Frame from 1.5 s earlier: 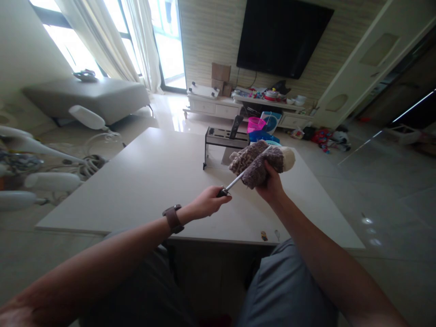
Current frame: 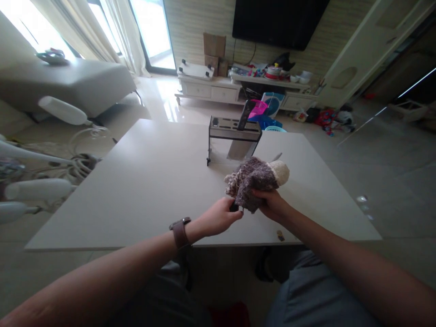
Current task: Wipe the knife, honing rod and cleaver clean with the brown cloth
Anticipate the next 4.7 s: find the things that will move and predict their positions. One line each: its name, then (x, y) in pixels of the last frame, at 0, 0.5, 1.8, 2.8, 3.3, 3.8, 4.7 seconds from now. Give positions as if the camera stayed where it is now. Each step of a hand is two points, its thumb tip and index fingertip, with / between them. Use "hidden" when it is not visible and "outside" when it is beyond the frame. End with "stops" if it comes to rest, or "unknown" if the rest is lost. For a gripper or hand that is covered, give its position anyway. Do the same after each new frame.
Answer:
honing rod with black handle: (234, 206) (253, 181) (253, 186) (237, 202) (256, 186) (249, 186) (239, 196)
fluffy brown and cream cloth: (255, 181) hidden (289, 161) (265, 177) (277, 170) (288, 163) (270, 173)
left hand: (243, 213)/(240, 215) (247, 197)/(236, 202) (246, 206)/(235, 208) (246, 214)/(237, 214) (248, 209)/(236, 211) (243, 206)/(230, 212) (247, 204)/(241, 206)

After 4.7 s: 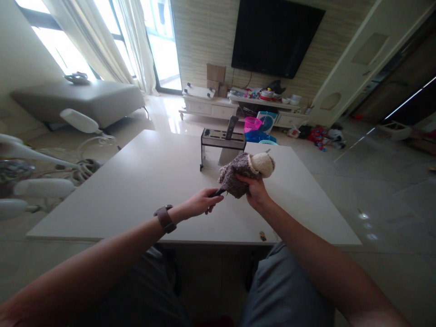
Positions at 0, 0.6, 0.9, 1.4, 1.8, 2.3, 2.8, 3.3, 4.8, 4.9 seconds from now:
honing rod with black handle: (219, 192) (229, 185) (229, 185) (220, 190) (221, 193) (222, 191) (221, 193) (221, 194) (219, 199) (220, 199)
fluffy brown and cream cloth: (245, 172) (262, 167) (260, 167) (244, 175) (243, 175) (249, 172) stops
left hand: (225, 198)/(222, 201) (219, 196)/(217, 198) (221, 195)/(220, 198) (223, 195)/(221, 199) (225, 198)/(221, 202) (218, 191)/(222, 191) (210, 193)/(215, 180) (213, 192)/(217, 181) (220, 192)/(221, 178) (219, 194)/(222, 182)
right hand: (236, 175)/(242, 166) (251, 167)/(258, 161) (249, 168)/(255, 162) (235, 177)/(240, 168) (235, 176)/(239, 169) (239, 173)/(245, 166) (241, 173)/(246, 168) (240, 175)/(244, 167) stops

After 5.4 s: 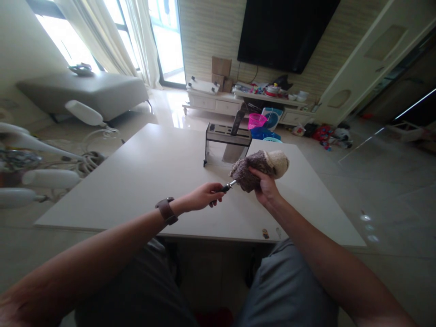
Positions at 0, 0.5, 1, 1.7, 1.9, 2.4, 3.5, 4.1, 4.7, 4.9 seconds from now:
honing rod with black handle: (231, 184) (229, 185) (232, 177) (218, 196) (229, 185) (234, 180) (219, 189) (226, 189) (236, 182) (235, 182)
fluffy brown and cream cloth: (258, 168) (252, 165) (277, 158) (245, 173) (253, 166) (277, 159) (244, 174) (252, 169) (275, 160) (276, 160)
left hand: (227, 196)/(224, 197) (229, 190)/(226, 195) (222, 185)/(217, 195) (226, 187)/(224, 198) (229, 185)/(224, 197) (227, 191)/(223, 195) (229, 192)/(221, 191) (230, 188)/(226, 193) (230, 192)/(224, 196) (227, 188)/(224, 197)
right hand: (248, 168)/(252, 163) (245, 168)/(247, 162) (274, 155)/(274, 150) (236, 174)/(240, 168) (247, 166)/(249, 160) (268, 156)/(269, 153) (235, 177)/(240, 169) (243, 172)/(249, 163) (265, 159)/(268, 154) (265, 159)/(268, 154)

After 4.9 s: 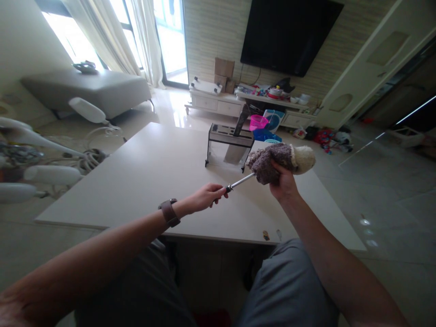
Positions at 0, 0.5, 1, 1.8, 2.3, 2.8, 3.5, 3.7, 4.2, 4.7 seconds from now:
honing rod with black handle: (238, 183) (237, 182) (222, 189) (228, 188) (236, 183) (236, 182) (234, 182) (232, 182) (230, 181) (216, 191)
fluffy brown and cream cloth: (279, 162) (278, 162) (247, 173) (253, 172) (269, 165) (273, 164) (278, 163) (279, 163) (261, 167) (244, 177)
left hand: (230, 189)/(226, 197) (231, 190)/(225, 196) (230, 186)/(226, 195) (231, 194)/(226, 196) (226, 188)/(225, 192) (227, 192)/(223, 196) (226, 185)/(218, 196) (223, 182)/(216, 197) (224, 190)/(223, 198) (224, 199)/(225, 200)
right hand: (268, 161)/(271, 155) (269, 160)/(270, 156) (241, 176)/(244, 168) (243, 174)/(250, 165) (258, 166)/(265, 159) unknown

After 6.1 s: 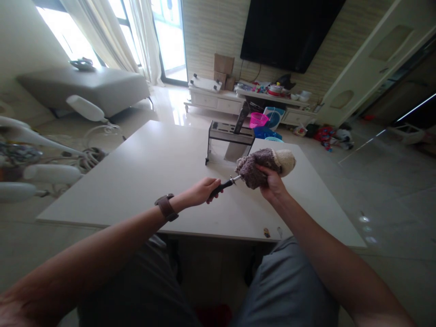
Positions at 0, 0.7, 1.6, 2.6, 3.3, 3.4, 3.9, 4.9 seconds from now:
honing rod with black handle: (235, 179) (235, 178) (233, 179) (233, 178) (233, 179) (233, 179) (230, 180) (219, 184)
fluffy brown and cream cloth: (264, 167) (274, 162) (278, 162) (276, 163) (275, 163) (273, 163) (257, 170) (247, 174)
left hand: (224, 179)/(221, 193) (223, 179)/(218, 193) (224, 182)/(221, 191) (223, 180)/(220, 190) (223, 180)/(220, 189) (223, 180)/(220, 189) (224, 184)/(222, 188) (229, 193)/(230, 185)
right hand: (254, 166)/(257, 161) (265, 161)/(268, 156) (267, 160)/(269, 156) (267, 160)/(268, 156) (266, 161)/(267, 156) (265, 161)/(266, 156) (249, 169)/(252, 164) (238, 176)/(242, 168)

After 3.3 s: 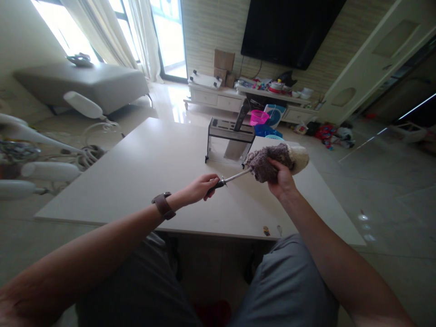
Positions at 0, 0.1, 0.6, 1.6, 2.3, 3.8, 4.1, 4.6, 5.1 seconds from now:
honing rod with black handle: (232, 177) (232, 177) (229, 179) (218, 183) (233, 172) (232, 175) (230, 175) (216, 188) (227, 178)
fluffy brown and cream cloth: (275, 162) (273, 162) (257, 168) (247, 173) hidden (270, 162) (261, 165) (245, 175) (255, 168)
left hand: (222, 179)/(219, 188) (222, 178)/(220, 187) (223, 182)/(222, 187) (228, 192)/(230, 184) (225, 182)/(222, 180) (223, 180)/(220, 186) (221, 176)/(220, 179) (225, 180)/(222, 180) (230, 182)/(223, 183)
right hand: (266, 159)/(268, 154) (265, 159)/(267, 154) (250, 167)/(252, 162) (237, 175)/(242, 167) unknown

